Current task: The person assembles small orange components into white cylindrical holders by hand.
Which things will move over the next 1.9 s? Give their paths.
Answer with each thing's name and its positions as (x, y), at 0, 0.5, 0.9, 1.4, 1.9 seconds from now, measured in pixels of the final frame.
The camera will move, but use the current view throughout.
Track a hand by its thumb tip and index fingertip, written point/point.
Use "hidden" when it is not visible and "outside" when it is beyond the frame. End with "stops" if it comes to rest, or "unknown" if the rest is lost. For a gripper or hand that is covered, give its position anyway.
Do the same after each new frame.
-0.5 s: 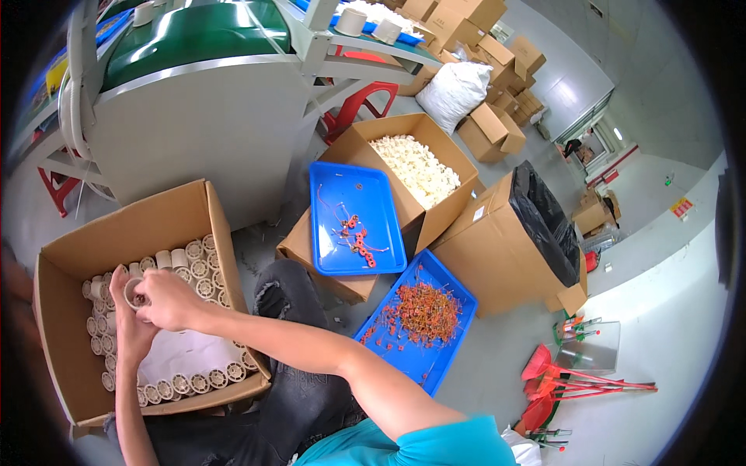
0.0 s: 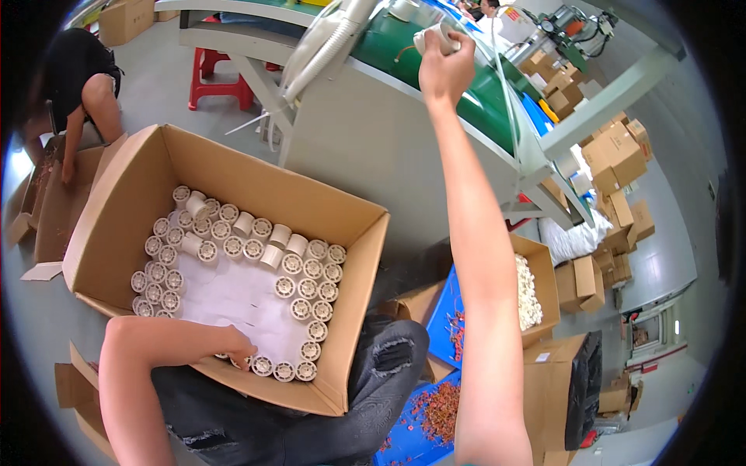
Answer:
white cylindrical holder with wired component: (436, 41) hidden hidden hidden (413, 26)
white cylindrical holder: (240, 361) (242, 356) (268, 329) (350, 371) (301, 340)
small orange component with wire: hidden hidden hidden (464, 319) (431, 280)
left hand: (244, 375)/(245, 352) (242, 369)/(245, 357) (245, 336)/(259, 313) (305, 352)/(333, 310) (310, 341)/(315, 302)
right hand: (426, 31)/(445, 35) (415, 61)/(456, 39) (491, 326)/(491, 319) (474, 329)/(474, 324) (457, 281)/(460, 271)

